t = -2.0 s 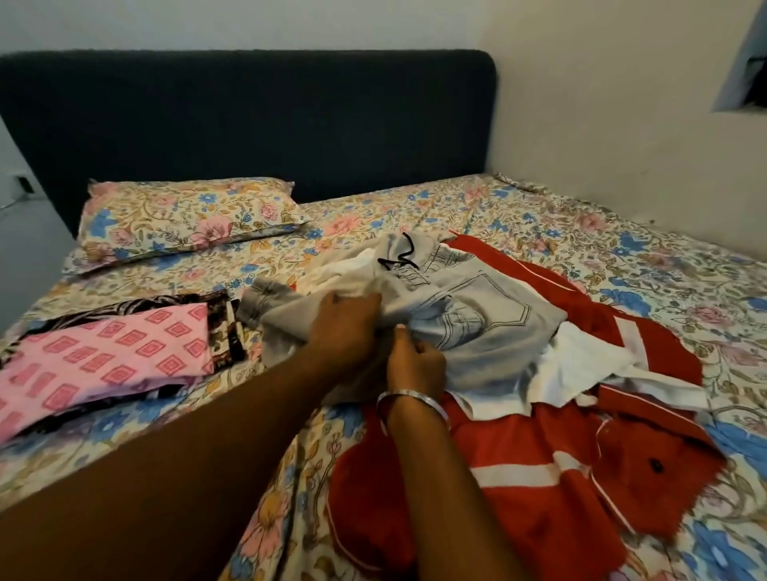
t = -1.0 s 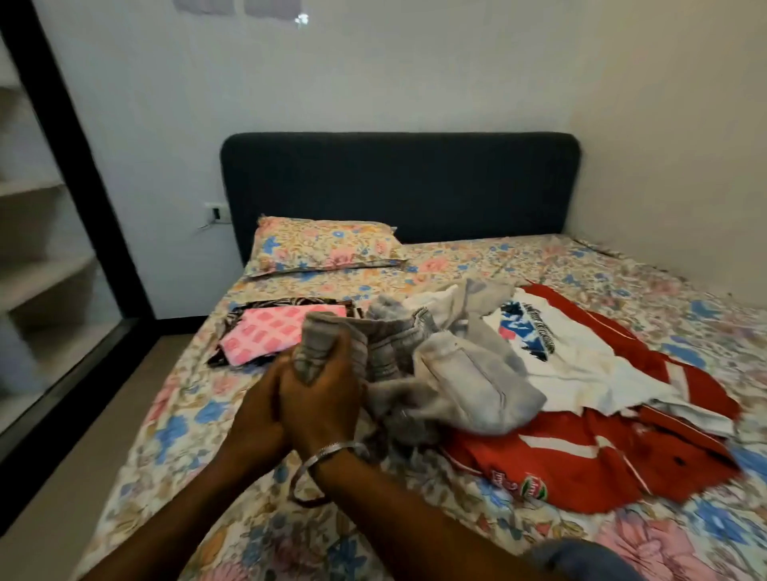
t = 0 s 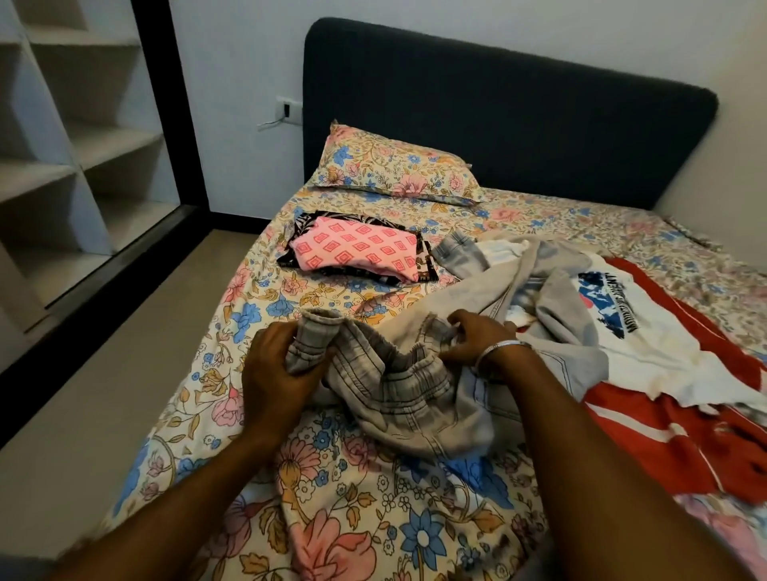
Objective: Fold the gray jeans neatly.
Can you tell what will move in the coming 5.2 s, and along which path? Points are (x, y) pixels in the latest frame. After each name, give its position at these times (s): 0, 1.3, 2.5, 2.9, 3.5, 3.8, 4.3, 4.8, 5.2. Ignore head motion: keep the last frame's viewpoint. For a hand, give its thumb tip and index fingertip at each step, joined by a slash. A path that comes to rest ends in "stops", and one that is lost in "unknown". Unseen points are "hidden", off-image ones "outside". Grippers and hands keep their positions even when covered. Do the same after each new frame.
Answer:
gray jeans: (461, 365) (404, 317) (425, 238) (446, 280) (471, 334) (513, 316) (437, 436) (384, 414) outside
left hand: (333, 347)/(310, 327) (82, 14)/outside outside unknown
right hand: (436, 354)/(448, 326) (667, 97)/(648, 83) outside unknown

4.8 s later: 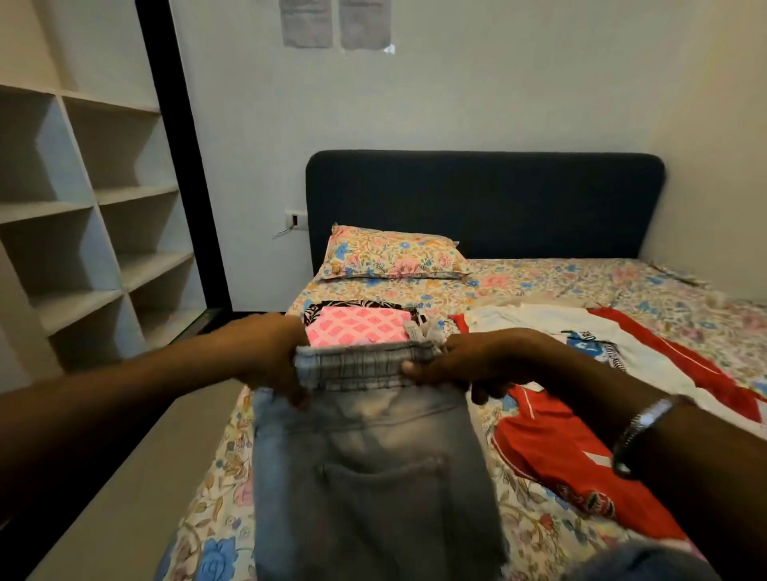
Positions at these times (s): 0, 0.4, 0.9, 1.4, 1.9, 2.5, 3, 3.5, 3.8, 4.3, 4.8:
gray jeans: (374, 473) (393, 164) (390, 140) (394, 426) (389, 435) (382, 504) (377, 475) (379, 248) (363, 176) (367, 158) (360, 270)
left hand: (302, 411)/(293, 379) outside outside (308, 339)/(321, 337) (311, 319)/(327, 325) (321, 446)/(322, 448) (315, 443)/(306, 432) (270, 161)/(265, 165) outside outside (289, 11)/(311, 7)
right hand: (403, 372)/(433, 389) outside outside (419, 136)/(422, 182) (450, 235)/(424, 265) (419, 412)/(432, 425) (435, 404)/(439, 397) (473, 135)/(471, 153) outside outside (469, 9)/(453, 15)

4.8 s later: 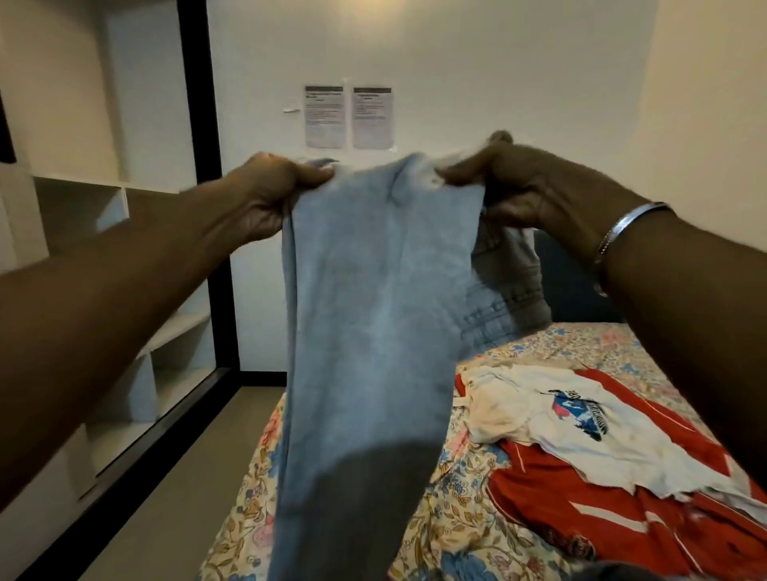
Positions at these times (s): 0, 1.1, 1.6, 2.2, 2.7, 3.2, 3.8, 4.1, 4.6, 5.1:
gray jeans: (374, 335) (399, 312) (406, 293) (393, 528) (389, 526) (378, 496) (367, 508) (364, 497) (368, 504) (372, 519)
left hand: (336, 181)/(348, 174) (326, 180)/(284, 135) (202, 128)/(191, 117) (357, 415)/(351, 417) (351, 455)/(342, 441) (345, 536)/(338, 549) outside/(323, 529) (322, 578)/(321, 532) (324, 526)/(329, 554) (325, 500)/(315, 483)
right hand: (442, 181)/(433, 185) (447, 201)/(484, 122) unknown

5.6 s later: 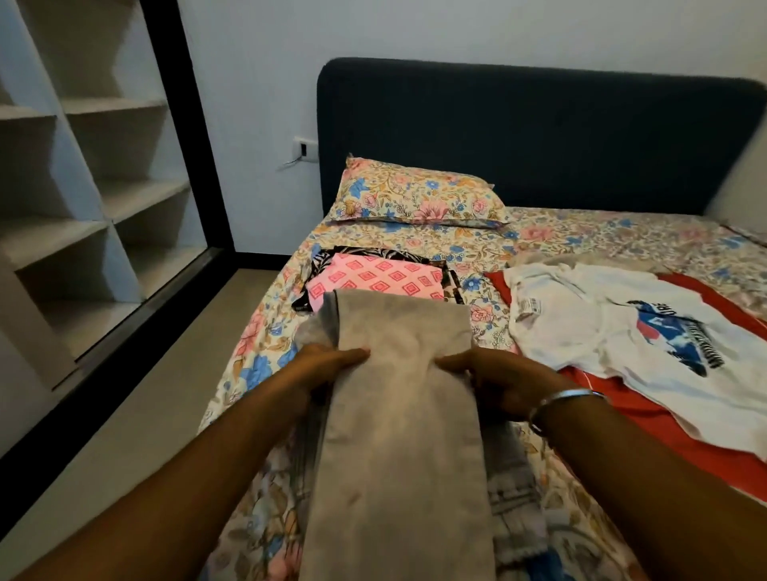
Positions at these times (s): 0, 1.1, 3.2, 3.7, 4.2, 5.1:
left hand: (371, 353)/(353, 363) (377, 449)/(370, 426) unknown
right hand: (435, 364)/(442, 370) (458, 453)/(463, 423) unknown

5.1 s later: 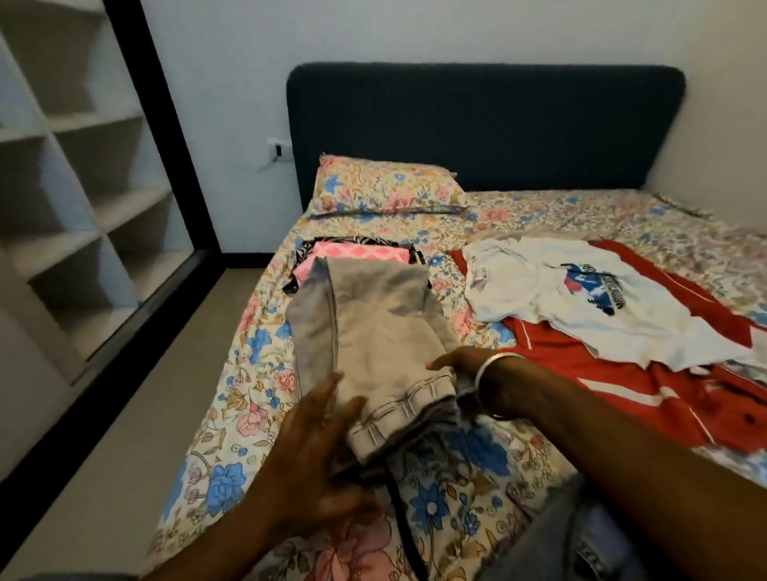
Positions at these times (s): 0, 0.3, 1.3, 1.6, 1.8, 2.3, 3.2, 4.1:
gray jeans: (374, 353) (379, 361) (365, 399) (365, 401) (358, 392) (356, 419) (369, 361) (373, 373)
left hand: (385, 486)/(364, 393) (363, 471)/(384, 406) (329, 454)/(344, 445) (325, 455)/(336, 446) (304, 442)/(318, 412) (310, 409)/(319, 396) (317, 336)/(289, 319) (344, 343)/(317, 359)
right hand: (432, 378)/(440, 386) (445, 402)/(447, 411) (455, 444)/(415, 416) (442, 477)/(410, 428) (423, 449)/(396, 412) (438, 438)/(409, 414) (424, 308)/(447, 290) (413, 332)/(441, 350)

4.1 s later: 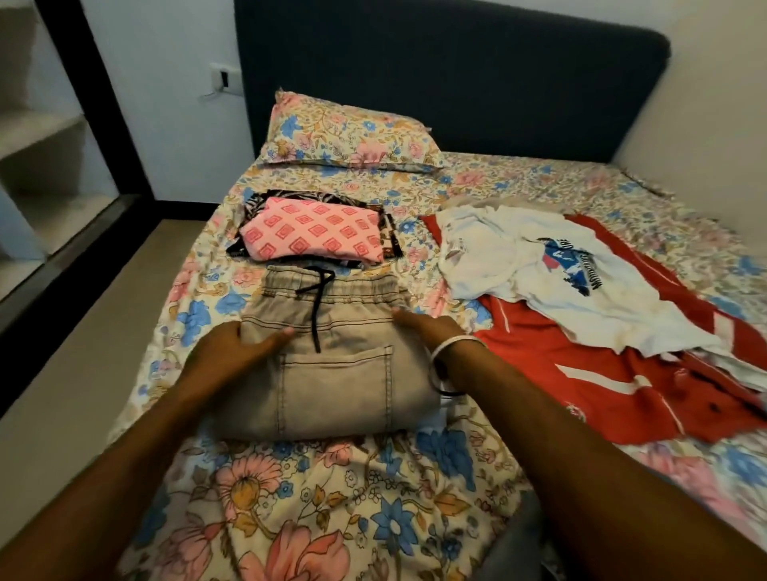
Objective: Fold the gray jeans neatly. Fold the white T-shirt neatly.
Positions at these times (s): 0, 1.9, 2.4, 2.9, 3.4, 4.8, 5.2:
gray jeans: (333, 359) (440, 347) outside outside outside stops
white printed T-shirt: (563, 276) (563, 276) (563, 276) (563, 276) (563, 275) (402, 289) (351, 298)
right hand: (382, 312)/(411, 330) (491, 289)/(492, 282) outside outside (648, 353)/(648, 342) (463, 286)/(453, 274) (379, 324)/(370, 304)

